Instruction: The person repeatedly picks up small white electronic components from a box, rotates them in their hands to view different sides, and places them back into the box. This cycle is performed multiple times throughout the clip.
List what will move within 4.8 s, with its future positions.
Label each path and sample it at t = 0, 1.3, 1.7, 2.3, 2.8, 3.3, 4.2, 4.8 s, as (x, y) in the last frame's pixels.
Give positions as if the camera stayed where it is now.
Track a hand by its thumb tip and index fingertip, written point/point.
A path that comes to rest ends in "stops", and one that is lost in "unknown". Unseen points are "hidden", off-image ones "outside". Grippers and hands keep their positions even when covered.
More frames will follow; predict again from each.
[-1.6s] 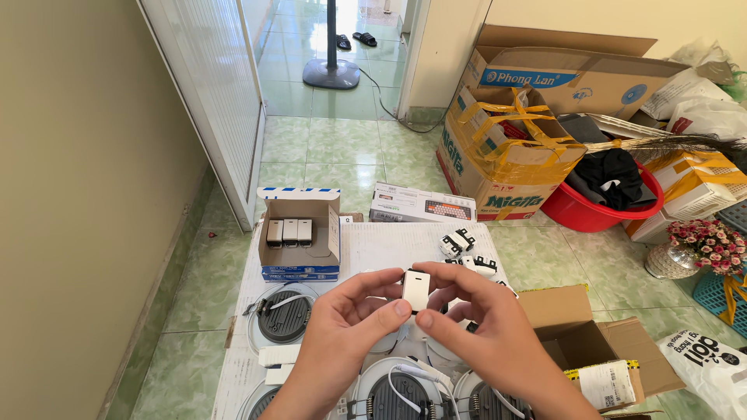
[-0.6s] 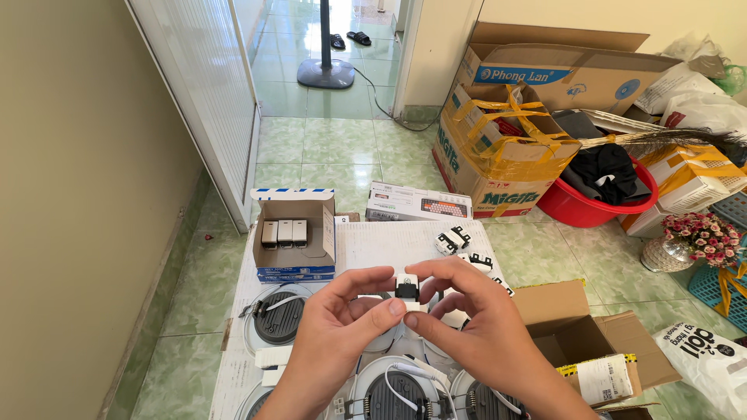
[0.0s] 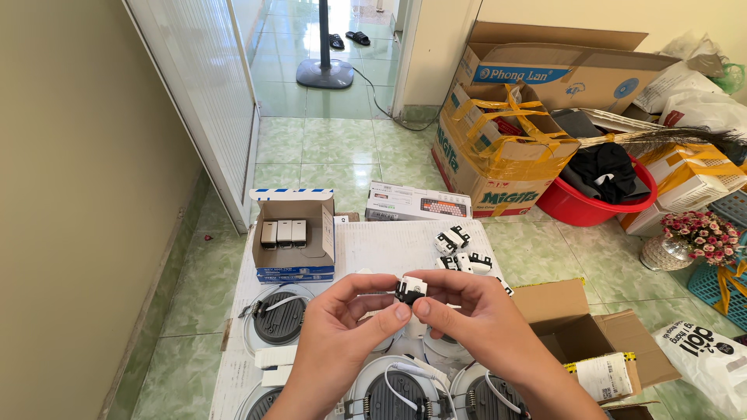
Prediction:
left hand: (406, 313)/(398, 285) (410, 318)/(399, 275) (398, 303)/(401, 279) (406, 316)/(398, 274) (398, 307)/(397, 275) (402, 313)/(397, 281) (397, 306)/(395, 284) (394, 305)/(400, 288)
right hand: (416, 304)/(404, 278) (418, 305)/(411, 282) (408, 314)/(409, 278) (416, 308)/(405, 283) (406, 327)/(408, 276) (406, 325)/(403, 277) (399, 326)/(407, 278) (408, 324)/(410, 276)

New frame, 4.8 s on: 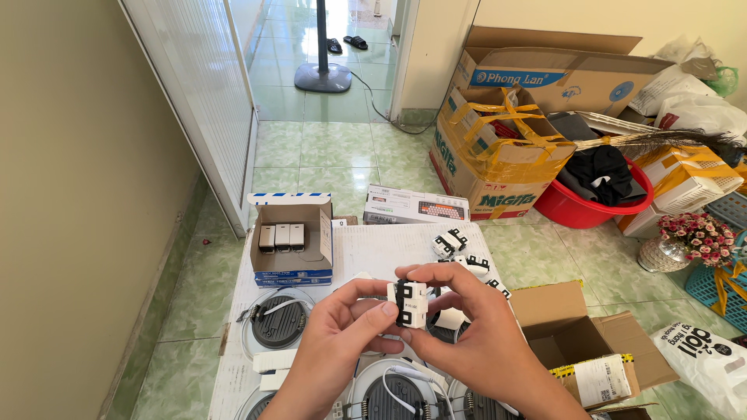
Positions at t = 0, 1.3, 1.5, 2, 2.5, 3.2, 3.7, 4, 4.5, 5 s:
white and black switch module: (407, 303) (405, 300) (403, 301) (404, 301) (407, 303) (396, 316) (399, 306) (393, 316) (396, 311) (295, 256)
small blue and white cardboard box: (292, 243) (292, 243) (292, 243) (292, 243) (292, 243) (292, 243) (292, 243) (292, 243) (292, 243) (271, 244)
left hand: (393, 308)/(399, 292) (406, 317)/(395, 292) (404, 320)/(394, 293) (399, 315)/(394, 294) (392, 311)/(414, 299) (388, 303)/(405, 310) (405, 323)/(412, 306) (389, 301)/(405, 311) (406, 325)/(409, 311) (243, 262)/(240, 261)
right hand: (407, 327)/(408, 280) (408, 322)/(401, 279) (407, 321)/(397, 281) (404, 326)/(398, 275) (398, 327)/(403, 278) (399, 340)/(393, 293) (402, 331)/(395, 287) (390, 340)/(390, 293) (396, 341)/(393, 295) (293, 281)/(281, 246)

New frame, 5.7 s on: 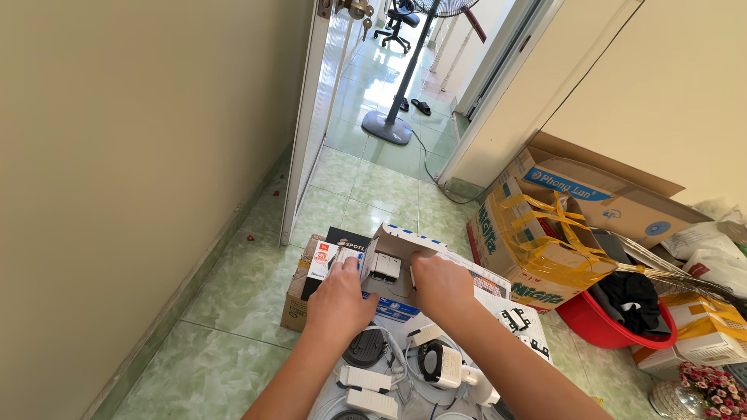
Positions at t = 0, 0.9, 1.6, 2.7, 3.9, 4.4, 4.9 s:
white and black switch module: (518, 317) (518, 317) hidden (521, 317) (502, 347) (507, 352) (514, 354)
left hand: (370, 298)/(354, 265) (363, 286)/(356, 273) (360, 286)/(355, 273) (382, 275)/(338, 237) (503, 358)/(499, 329) (512, 366)/(502, 333) (515, 364)/(509, 342)
right hand: (424, 289)/(419, 272) (411, 287)/(414, 270) (428, 253)/(436, 244) (546, 334)/(509, 309) (514, 378)/(508, 329) (518, 374)/(503, 334) (516, 377)/(521, 342)

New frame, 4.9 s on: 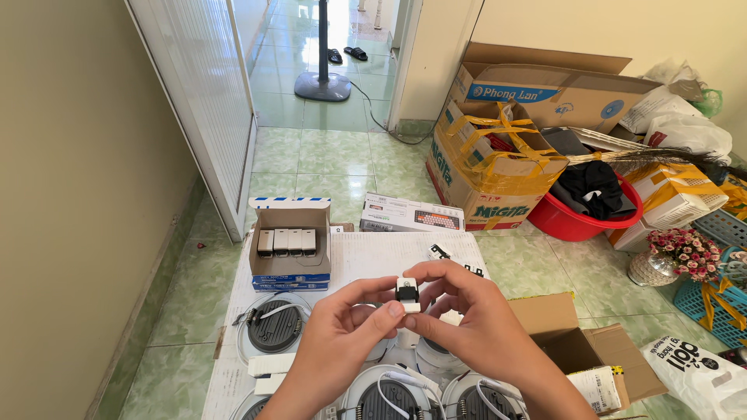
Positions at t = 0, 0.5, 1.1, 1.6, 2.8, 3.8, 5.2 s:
right hand: (405, 319)/(405, 282) (412, 306)/(398, 275) (410, 315)/(406, 280) (415, 305)/(406, 273) (411, 311)/(405, 282) (403, 330)/(401, 284) (394, 334)/(397, 281)

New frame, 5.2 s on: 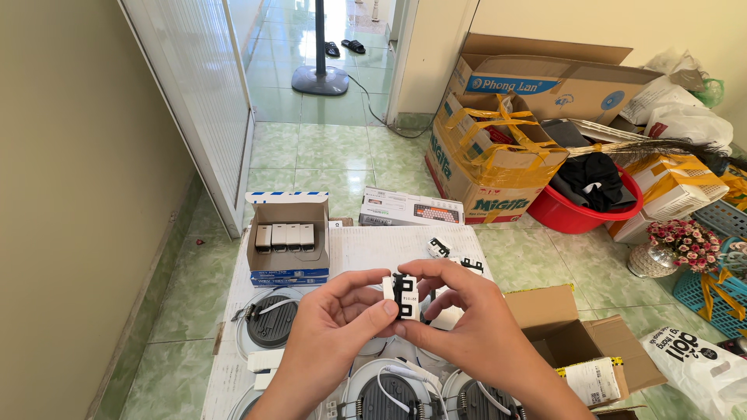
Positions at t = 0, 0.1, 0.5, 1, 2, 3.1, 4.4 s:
white and black switch module: (402, 296) (401, 297) (404, 297) (402, 299) (399, 297) (401, 309) (389, 315)
left hand: (392, 307)/(392, 277) (392, 307)/(393, 278) (389, 306)/(392, 281) (401, 317)/(393, 278) (395, 310)/(395, 282) (389, 301)/(398, 297) (382, 295)/(389, 312)
right hand: (393, 329)/(396, 275) (392, 328)/(397, 276) (397, 324)/(401, 274) (406, 321)/(397, 275) (395, 325)/(395, 271) (401, 330)/(393, 285) (383, 343)/(382, 288)

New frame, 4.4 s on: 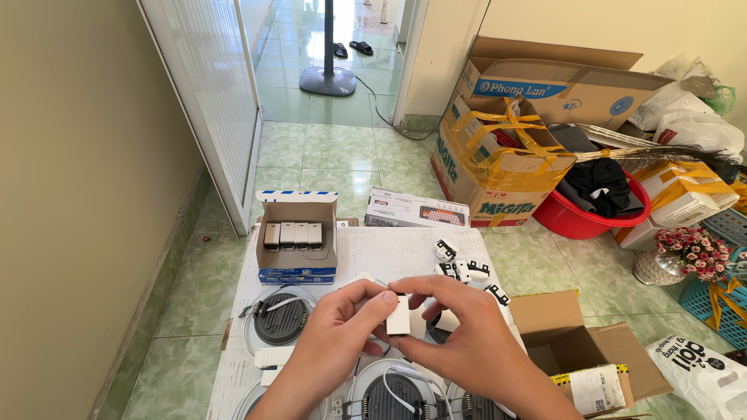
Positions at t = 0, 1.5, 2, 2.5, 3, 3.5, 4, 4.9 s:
white and black switch module: (398, 315) (324, 238) (335, 233) (334, 235) stops
left hand: (391, 295)/(397, 313) (269, 260)/(256, 248) (262, 263)/(259, 254) (262, 262)/(262, 254) (263, 262)/(263, 253) (262, 262)/(260, 253) (259, 258)/(250, 243) (269, 267)/(248, 238)
right hand: (391, 343)/(391, 289) (316, 260)/(317, 231) (329, 251)/(332, 227) (336, 251)/(333, 226) (333, 250)/(331, 227) (320, 248)/(332, 227) (322, 211)/(340, 193) (427, 205)/(425, 198)

